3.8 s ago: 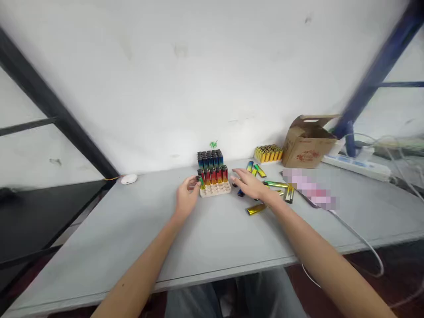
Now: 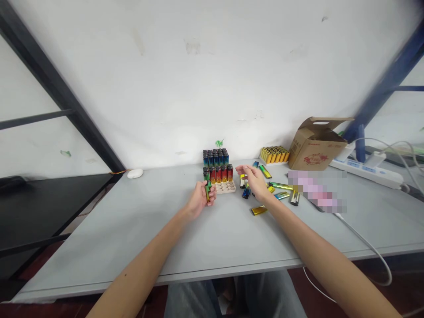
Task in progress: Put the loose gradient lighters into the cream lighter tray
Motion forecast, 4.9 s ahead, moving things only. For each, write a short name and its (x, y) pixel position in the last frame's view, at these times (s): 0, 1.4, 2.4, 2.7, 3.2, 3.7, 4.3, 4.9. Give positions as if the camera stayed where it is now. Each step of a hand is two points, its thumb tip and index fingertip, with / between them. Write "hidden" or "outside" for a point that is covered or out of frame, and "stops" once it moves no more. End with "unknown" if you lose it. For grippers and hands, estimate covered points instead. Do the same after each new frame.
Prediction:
green-yellow gradient lighter: (208, 191) (216, 193) (215, 181) (213, 184) (214, 181) (214, 181) (213, 177) (213, 177)
green-yellow gradient lighter: (265, 171) (265, 171) (265, 171) (265, 171) (265, 171) (265, 171) (263, 169) (263, 157)
left hand: (208, 182)/(210, 191) (227, 194)/(226, 193) (202, 183)/(198, 177) (206, 186)/(200, 176) (209, 186)/(212, 173) (209, 186)/(213, 174) (210, 189)/(208, 170) (205, 186)/(200, 171)
right hand: (243, 165)/(236, 170) (234, 174)/(228, 176) (221, 179)/(222, 177) (218, 180)/(216, 178) (216, 177)/(214, 176) (216, 178)/(212, 176) (263, 172)/(267, 165) (253, 158)/(252, 161)

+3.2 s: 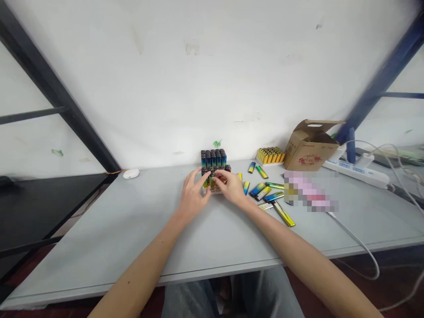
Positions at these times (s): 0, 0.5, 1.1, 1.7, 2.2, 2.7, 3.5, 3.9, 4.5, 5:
green-yellow gradient lighter: (262, 171) (262, 171) (260, 169) (260, 158) (243, 168) (222, 186) (210, 190) (209, 193) stops
left hand: (207, 186)/(210, 173) (207, 186)/(211, 174) (209, 189)/(206, 171) (203, 186)/(199, 172) (204, 184)/(206, 178) (226, 196)/(228, 192) (214, 179)/(214, 185) (209, 181)/(211, 194) stops
right hand: (214, 178)/(213, 176) (214, 179)/(211, 176) (260, 173)/(264, 165) (250, 159)/(249, 161) (242, 162)/(234, 160) (220, 186)/(218, 183) (240, 163)/(233, 166) stops

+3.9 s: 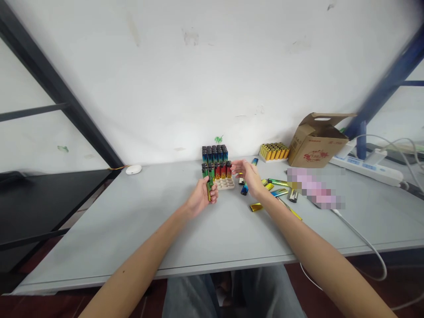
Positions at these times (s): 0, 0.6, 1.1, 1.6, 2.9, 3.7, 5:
green-yellow gradient lighter: (209, 189) (210, 190) (210, 190) (218, 192) (219, 175) stops
left hand: (209, 177)/(211, 190) (210, 179)/(212, 189) (209, 176)/(213, 189) (226, 189)/(230, 194) (216, 189)/(219, 173) (212, 186)/(202, 162) (211, 189)/(204, 179)
right hand: (242, 158)/(232, 165) (243, 157)/(233, 164) (242, 157)/(233, 165) (222, 180)/(218, 177) (221, 176)/(221, 169) (251, 171)/(249, 169) (255, 193)/(261, 178)

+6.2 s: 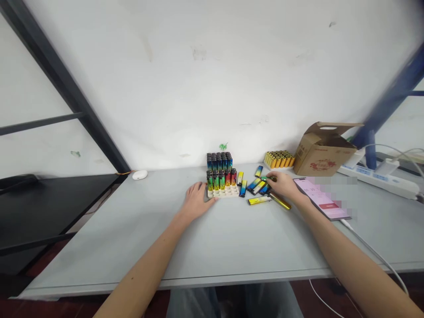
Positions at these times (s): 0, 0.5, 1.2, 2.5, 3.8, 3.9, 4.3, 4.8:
green-yellow gradient lighter: (269, 178) (267, 166) (246, 174) (225, 188) (224, 197) (224, 197) (228, 199) (233, 181)
left hand: (215, 198)/(208, 185) (215, 198)/(209, 185) (214, 198)/(208, 185) (230, 185)/(234, 188) (224, 184)/(227, 196) (224, 185)/(228, 198) (234, 190)/(231, 192) (233, 188)/(234, 189)
right hand: (268, 180)/(267, 178) (266, 166)/(265, 164) (249, 165)/(239, 166) (251, 162)/(243, 165) (249, 165)/(243, 170) (250, 165)/(244, 170) (245, 169)/(239, 172) (237, 179)/(233, 175)

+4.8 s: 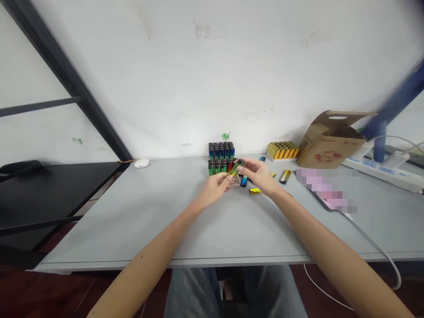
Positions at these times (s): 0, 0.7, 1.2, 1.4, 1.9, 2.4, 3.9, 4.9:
left hand: (234, 177)/(235, 178) (223, 179)/(224, 167) (228, 184)/(231, 166) (228, 184)/(231, 166) (227, 180)/(228, 165) (225, 180)/(220, 160) (224, 186)/(214, 166) (220, 185)/(208, 169)
right hand: (238, 168)/(235, 164) (232, 172)/(231, 167) (233, 172)/(231, 167) (234, 171)/(231, 166) (253, 156)/(249, 154) (266, 160)/(262, 159) (255, 171)/(249, 168) (248, 180)/(240, 179)

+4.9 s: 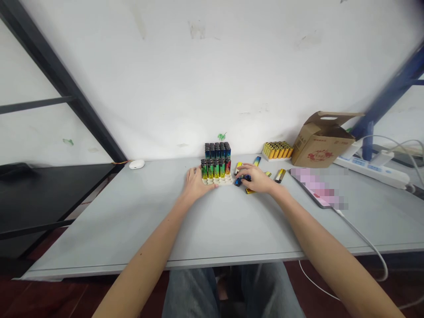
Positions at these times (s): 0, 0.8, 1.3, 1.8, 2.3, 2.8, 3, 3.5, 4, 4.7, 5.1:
yellow-gold gradient lighter: (251, 191) (251, 191) (251, 191) (251, 191) (251, 191) (251, 191) (251, 191) (251, 187) (252, 165) (268, 162) (258, 157)
right hand: (244, 180)/(236, 179) (266, 158)/(260, 154) (261, 168)/(253, 165) (264, 166)/(261, 165) unknown

